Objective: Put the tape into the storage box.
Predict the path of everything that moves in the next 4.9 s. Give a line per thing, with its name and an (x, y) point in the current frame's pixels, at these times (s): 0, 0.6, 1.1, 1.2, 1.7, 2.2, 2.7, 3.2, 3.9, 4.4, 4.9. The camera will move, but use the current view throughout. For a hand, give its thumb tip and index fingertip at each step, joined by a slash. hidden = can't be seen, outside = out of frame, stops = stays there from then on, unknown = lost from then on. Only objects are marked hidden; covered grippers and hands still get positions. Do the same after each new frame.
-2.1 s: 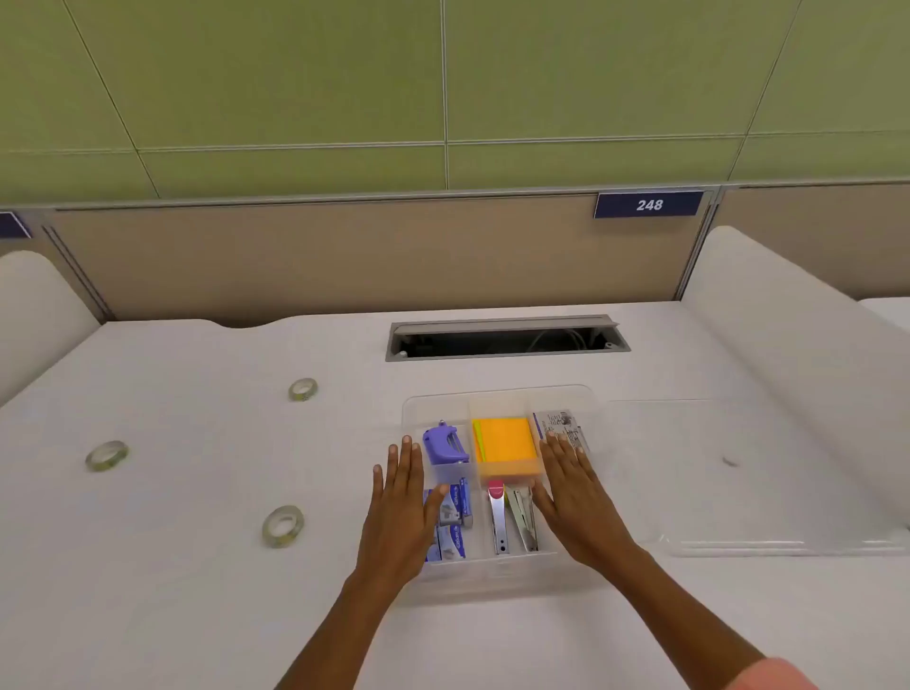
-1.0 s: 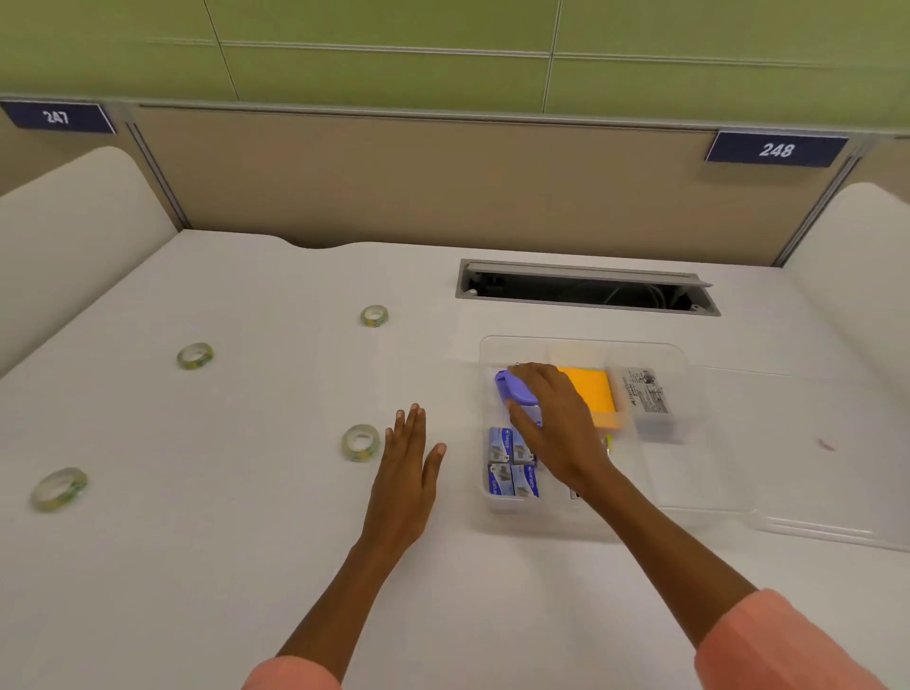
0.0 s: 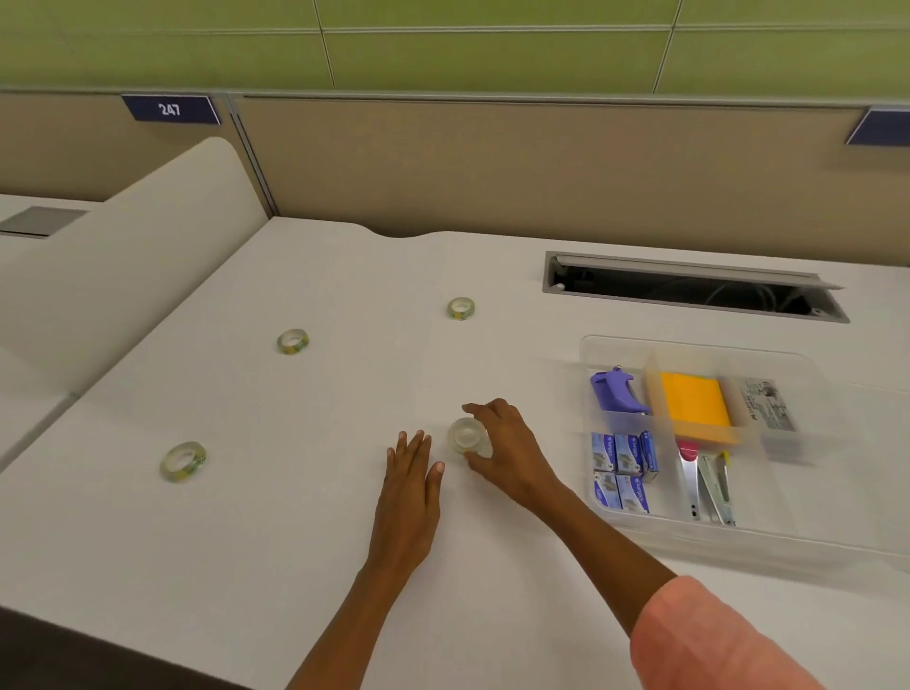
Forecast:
clear tape roll: (468, 435) (736, 416) (773, 466) (772, 467) (763, 469) stops
clear tape roll: (461, 307) (461, 307) (461, 307) (461, 307) (461, 307) (461, 307) (461, 307) (457, 307) (622, 336) (796, 480) (791, 509)
left hand: (441, 464)/(425, 430) (602, 460)/(577, 420) (608, 476)/(580, 429) (607, 476)/(581, 428) (615, 480)/(586, 432) (581, 446)/(554, 407) (445, 402)/(427, 371) (425, 398)/(409, 367) (586, 413)/(558, 370) (618, 455)/(582, 408) (612, 454)/(583, 410)
right hand: (466, 450)/(470, 403) (730, 443)/(751, 399) (775, 488)/(789, 465) (771, 486)/(783, 468) (778, 484)/(778, 467) (734, 405)/(726, 388) (487, 327)/(492, 313) (454, 314)/(462, 289) (611, 344)/(631, 313) (783, 494)/(800, 468) (787, 524)/(805, 504)

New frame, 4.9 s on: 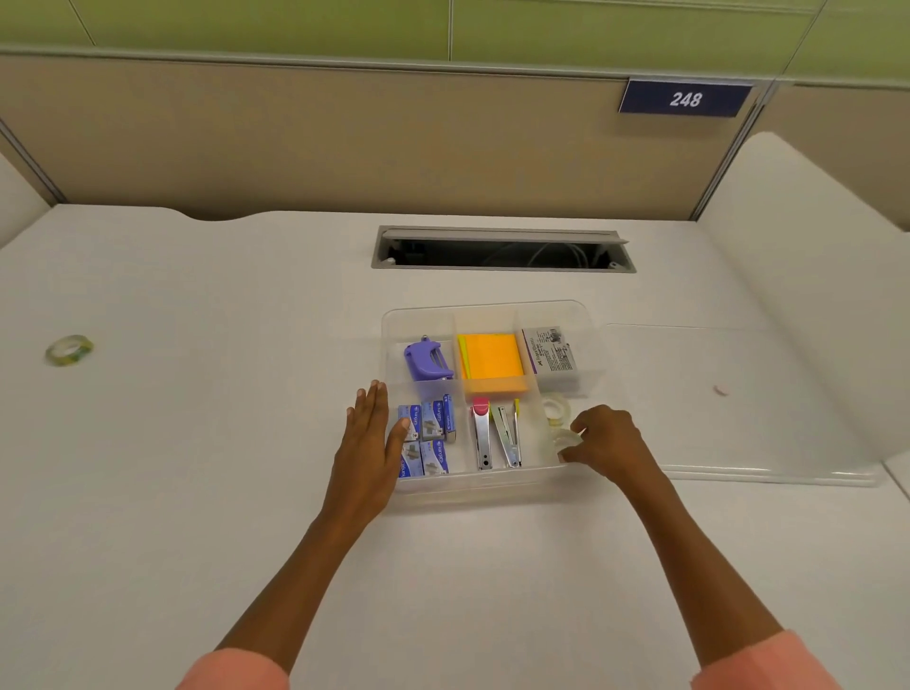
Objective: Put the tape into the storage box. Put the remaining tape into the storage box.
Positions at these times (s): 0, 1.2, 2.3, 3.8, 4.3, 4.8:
clear tape roll: (68, 349) (68, 349) (70, 355) (584, 360) (577, 408) (577, 408)
clear tape roll: outside outside outside (443, 375) (535, 392) (545, 396)
left hand: (401, 421)/(376, 382) (201, 435)/(172, 405) outside (467, 381)/(441, 350) (553, 403)/(546, 366) (562, 406)/(552, 368)
right hand: (559, 456)/(578, 436) (242, 379)/(239, 372) (72, 369)/(75, 355) (581, 384)/(591, 362) (586, 433)/(589, 415) (590, 416)/(587, 396)

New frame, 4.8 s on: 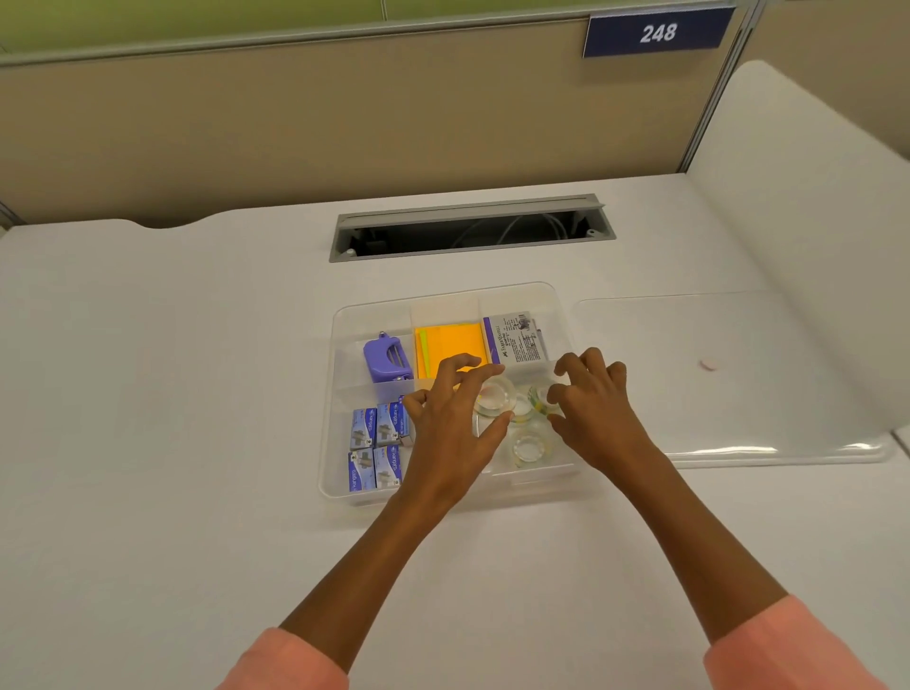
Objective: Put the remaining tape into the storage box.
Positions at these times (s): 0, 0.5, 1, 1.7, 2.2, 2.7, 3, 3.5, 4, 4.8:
clear tape roll: (493, 396) (521, 413) (549, 438) hidden hidden hidden hidden hidden hidden hidden
left hand: (512, 406)/(500, 363) (541, 424)/(530, 405) (562, 449)/(561, 430) (539, 419)/(535, 414) (536, 425)/(531, 426) (536, 430)/(533, 424) (535, 429)/(526, 421) (533, 429)/(524, 420) (531, 429)/(521, 420) (528, 417)/(530, 403)
right hand: (556, 408)/(553, 386) (567, 394)/(556, 381) (603, 390)/(579, 379) (568, 427)/(545, 417) (567, 434)/(553, 431) (568, 433)/(544, 427) (570, 431)/(543, 411) (570, 433)/(545, 417) (572, 432)/(537, 411) (614, 462)/(627, 441)

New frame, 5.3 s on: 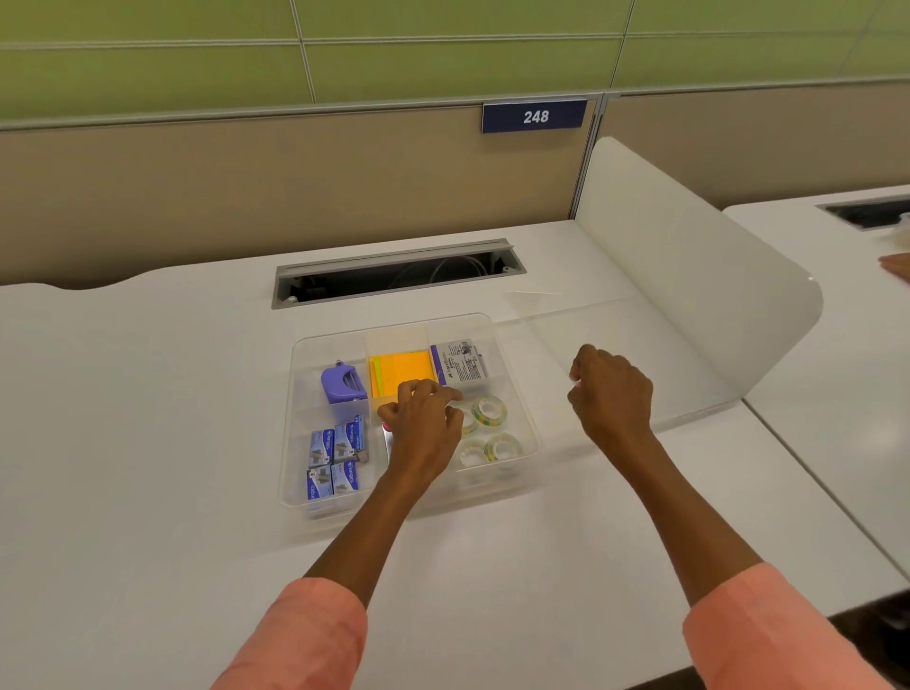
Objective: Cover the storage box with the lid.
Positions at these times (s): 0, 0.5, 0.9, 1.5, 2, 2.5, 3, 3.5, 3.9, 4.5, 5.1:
clear plastic box lid: (611, 361) (499, 222) (441, 210) (397, 373) (403, 401) (404, 401) (403, 398) (406, 398) (411, 401) (411, 401) (403, 394)
left hand: (449, 403)/(457, 392) (416, 381)/(420, 359) (317, 327)/(301, 320) (269, 430)/(269, 429) (293, 472)/(289, 460) (296, 472)/(280, 461) (279, 460)/(297, 476) (282, 442)/(280, 450) (324, 354)/(311, 331) (338, 356)/(311, 330) (326, 422)/(293, 391)
right hand: (600, 382)/(587, 371) (594, 242)/(613, 250) (545, 284)/(576, 284) (510, 387)/(520, 379) (526, 435)/(534, 423) (530, 441)/(534, 427) (533, 431)/(526, 426) (503, 410)/(530, 390) (450, 343)/(470, 312) (437, 346)/(463, 309) (464, 356)/(489, 323)

